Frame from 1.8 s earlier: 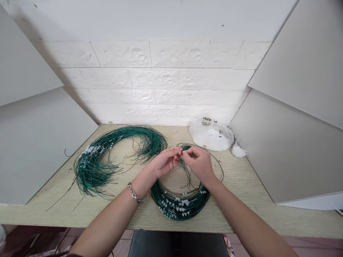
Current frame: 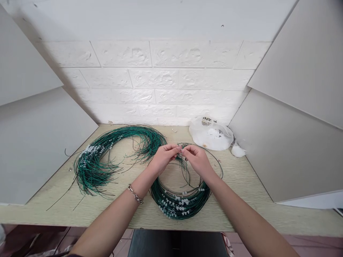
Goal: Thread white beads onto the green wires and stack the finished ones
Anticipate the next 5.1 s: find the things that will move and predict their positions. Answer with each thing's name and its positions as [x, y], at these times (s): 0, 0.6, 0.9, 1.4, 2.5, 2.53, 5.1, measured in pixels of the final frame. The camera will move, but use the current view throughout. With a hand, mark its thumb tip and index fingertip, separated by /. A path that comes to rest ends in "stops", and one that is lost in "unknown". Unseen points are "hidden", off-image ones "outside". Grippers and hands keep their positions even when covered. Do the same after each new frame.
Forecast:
green wire pair with white beads: [219, 163] [218, 160] [206, 152] [188, 143] [182, 149] [182, 149] [156, 85]
left hand: [182, 148]/[182, 150] [176, 143]/[175, 148] [157, 133]/[156, 134] [140, 130]/[143, 130] [165, 140]/[164, 130] [165, 140]/[165, 130] unknown
right hand: [182, 150]/[182, 154] [180, 152]/[180, 157] [176, 159]/[178, 163] [175, 162]/[175, 165] [183, 153]/[182, 158] [183, 153]/[183, 158] [194, 142]/[193, 147]

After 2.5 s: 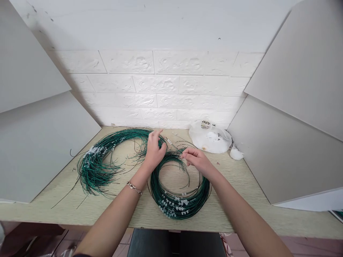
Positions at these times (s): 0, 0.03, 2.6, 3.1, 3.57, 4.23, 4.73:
green wire pair with white beads: [182, 151] [182, 151] [158, 90] [171, 98] [188, 100] [151, 120] [122, 129]
right hand: [183, 155]/[182, 159] [183, 155]/[182, 159] [193, 145]/[192, 149] [195, 143]/[192, 145] [195, 143]/[194, 148] [190, 143]/[191, 153] [152, 129]/[153, 135]

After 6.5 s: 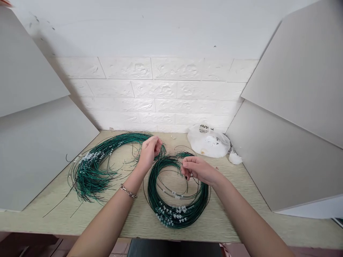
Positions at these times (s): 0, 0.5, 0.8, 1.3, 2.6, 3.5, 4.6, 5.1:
green wire pair with white beads: [176, 194] [203, 169] [199, 172] [193, 167] [182, 156] [189, 166] [196, 154] [193, 164]
left hand: [158, 138]/[162, 145] [182, 181]/[185, 186] [188, 179]/[192, 176] [193, 170]/[193, 171] [182, 158]/[174, 151] [190, 177]/[186, 169] [186, 147]/[192, 146] [202, 145]/[193, 149]
right hand: [182, 165]/[185, 170] [205, 144]/[203, 148] [201, 146]/[199, 150] [190, 150]/[185, 150] [186, 153]/[181, 152] [195, 148]/[191, 151] [211, 140]/[208, 144] [205, 143]/[202, 147]

